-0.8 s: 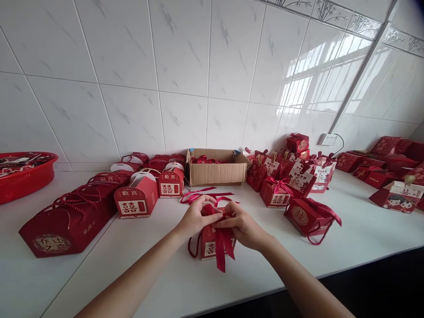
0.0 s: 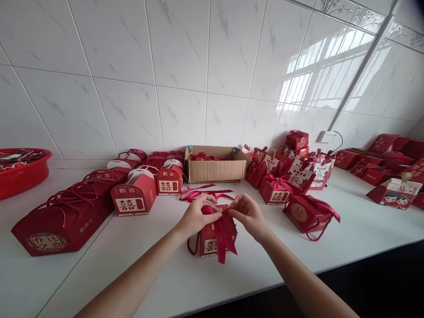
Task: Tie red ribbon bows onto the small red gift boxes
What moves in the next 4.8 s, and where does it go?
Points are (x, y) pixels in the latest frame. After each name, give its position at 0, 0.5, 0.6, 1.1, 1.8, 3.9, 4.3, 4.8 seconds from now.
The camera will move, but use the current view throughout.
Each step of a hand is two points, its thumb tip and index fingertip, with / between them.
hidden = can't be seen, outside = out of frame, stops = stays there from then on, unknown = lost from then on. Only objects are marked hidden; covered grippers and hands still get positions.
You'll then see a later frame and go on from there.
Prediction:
small red gift box: (217, 238) (216, 238) (216, 237) (216, 237) (214, 233) (218, 246) stops
red satin ribbon bow: (221, 220) (219, 218) (219, 217) (217, 216) (217, 214) (222, 229) (221, 226) (219, 227)
left hand: (223, 214)/(216, 204) (219, 210)/(215, 204) (213, 206)/(211, 205) (209, 203)/(208, 207) (207, 202)/(204, 210) (225, 222)/(220, 215) (205, 223)/(214, 211) (214, 225)/(215, 223)
right hand: (229, 209)/(236, 206) (232, 208)/(236, 203) (234, 206)/(233, 200) (228, 207)/(226, 212) (231, 206)/(230, 211) (236, 215)/(232, 217) (244, 216)/(240, 206) (222, 222)/(218, 223)

